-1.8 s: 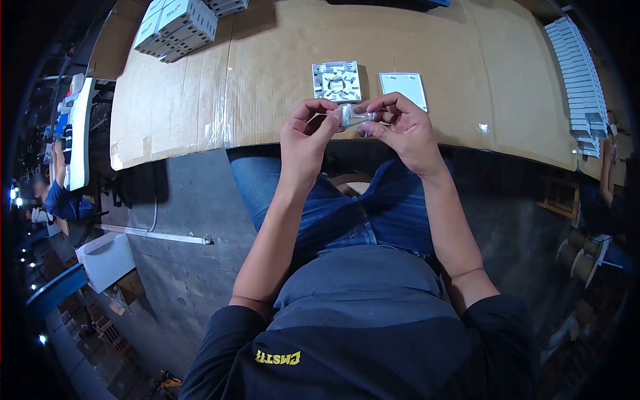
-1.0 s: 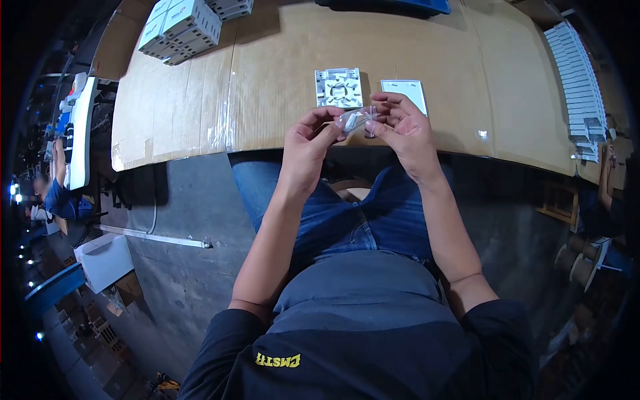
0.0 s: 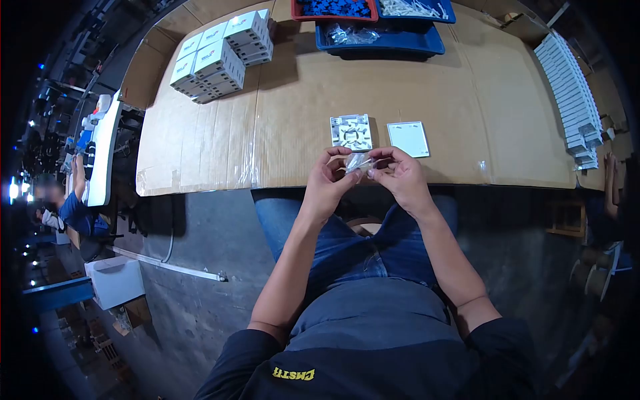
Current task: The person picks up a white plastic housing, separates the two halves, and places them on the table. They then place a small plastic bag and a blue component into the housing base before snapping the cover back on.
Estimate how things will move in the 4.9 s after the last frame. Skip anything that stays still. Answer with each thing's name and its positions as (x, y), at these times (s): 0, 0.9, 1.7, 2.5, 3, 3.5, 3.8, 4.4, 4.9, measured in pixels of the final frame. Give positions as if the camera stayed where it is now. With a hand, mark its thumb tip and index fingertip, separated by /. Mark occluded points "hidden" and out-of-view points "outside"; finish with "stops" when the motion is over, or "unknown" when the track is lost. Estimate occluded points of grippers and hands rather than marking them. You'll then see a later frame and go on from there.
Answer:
small clear plastic bag of parts: (358, 163) (364, 162) (352, 129) (353, 139) (355, 139) stops
left hand: (361, 171)/(351, 150) (362, 170)/(360, 154) (338, 140)/(339, 132) (340, 141)/(338, 136) (342, 160)/(341, 143) stops
right hand: (370, 171)/(369, 156) (376, 163)/(370, 151) (361, 131)/(361, 123) (366, 137)/(366, 134) (370, 139)/(366, 136) (369, 142)/(367, 139) (368, 141)/(366, 137) (368, 138)/(364, 134) (372, 111)/(372, 108)

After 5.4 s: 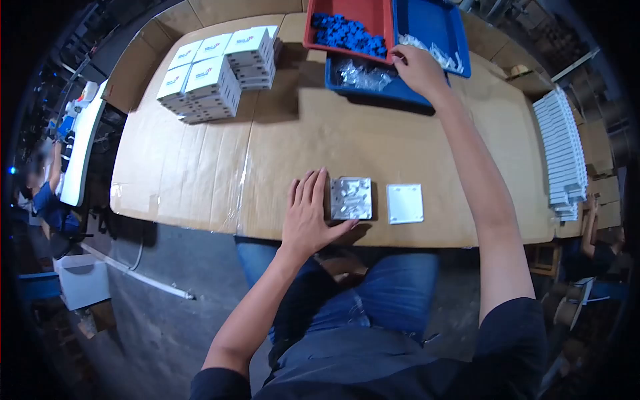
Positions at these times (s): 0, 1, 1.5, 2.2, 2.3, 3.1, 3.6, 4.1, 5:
small clear plastic bag of parts: (351, 202) (351, 202) (351, 202) (351, 202) (351, 202) (351, 202) (333, 206) (336, 210) (340, 225)
white plastic housing base: (351, 198) (351, 198) (351, 198) (351, 198) (351, 198) (351, 198) (330, 206) (339, 211) (344, 230)
white square housing cover: (405, 203) (405, 203) (405, 203) (405, 203) (405, 203) (405, 206) (419, 202) (409, 212) (444, 216)
small blue connector: hidden hidden (374, 177) (335, 185) (334, 185) (335, 185) (329, 190) (363, 207) (369, 241)
left hand: (353, 220)/(323, 172) (352, 216)/(325, 174) (351, 218)/(326, 174) (350, 219)/(326, 178) (349, 218)/(326, 177) (353, 219)/(328, 178) (324, 219)/(329, 187) (305, 205)/(346, 191) (305, 206)/(365, 206)
right hand: (395, 57)/(394, 52) (359, 23)/(353, 16) (372, 184)/(374, 168) (341, 192)/(337, 177) (341, 191)/(338, 178) (407, 225)/(401, 191) (422, 209)/(416, 194) (423, 216)/(420, 184) (480, 214)/(421, 189)

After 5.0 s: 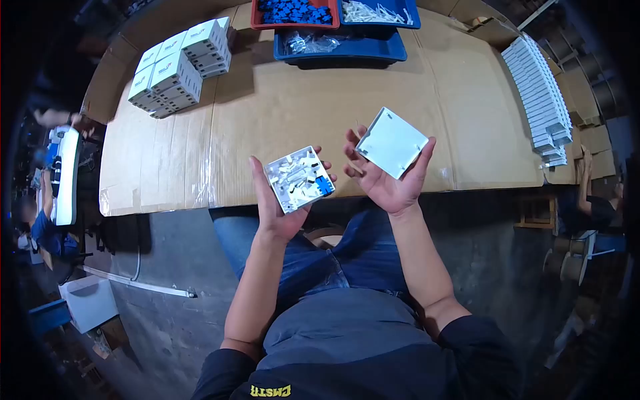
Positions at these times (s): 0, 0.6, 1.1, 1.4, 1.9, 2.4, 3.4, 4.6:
small clear plastic bag of parts: (297, 177) (326, 168) (328, 165) (329, 167) (327, 174) (328, 175) (330, 172) hidden
white plastic housing base: (299, 179) (328, 170) (329, 169) (329, 172) (328, 177) (328, 177) (332, 176) hidden
white square housing cover: (392, 143) (356, 139) (322, 155) (313, 160) (308, 171) (310, 169) (317, 167) (315, 175)
small blue connector: (324, 185) (350, 184) (352, 181) (351, 185) (349, 188) (349, 188) (351, 186) hidden
left hand: (253, 158)/(313, 150) (290, 150)/(338, 150) (284, 153)/(331, 148) (285, 156)/(329, 149) (287, 160)/(329, 154) (293, 160)/(329, 153) (295, 165)/(335, 157) unknown
right hand: (436, 138)/(365, 123) (383, 111)/(335, 108) (331, 145)/(307, 135) (322, 157)/(304, 146) (315, 169)/(303, 159) (316, 165)/(305, 159) (324, 159)/(310, 161) (317, 178)/(310, 164)

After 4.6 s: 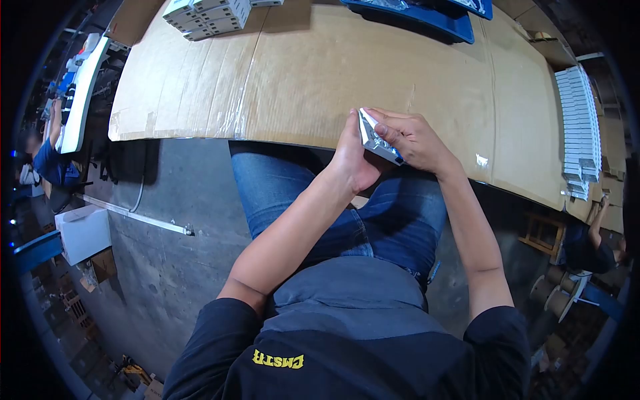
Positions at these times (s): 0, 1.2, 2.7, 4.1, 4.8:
white plastic housing base: hidden (382, 133) (377, 131) (393, 115) (397, 127)
white square housing cover: (376, 124) (377, 113) (377, 122) (391, 127) (395, 137)
small blue connector: hidden (402, 146) hidden (371, 108) (372, 122)
right hand: (377, 129)/(366, 113) (383, 111)/(367, 106) (387, 125)/(396, 101) (400, 140)/(404, 114) (404, 149)/(410, 124)

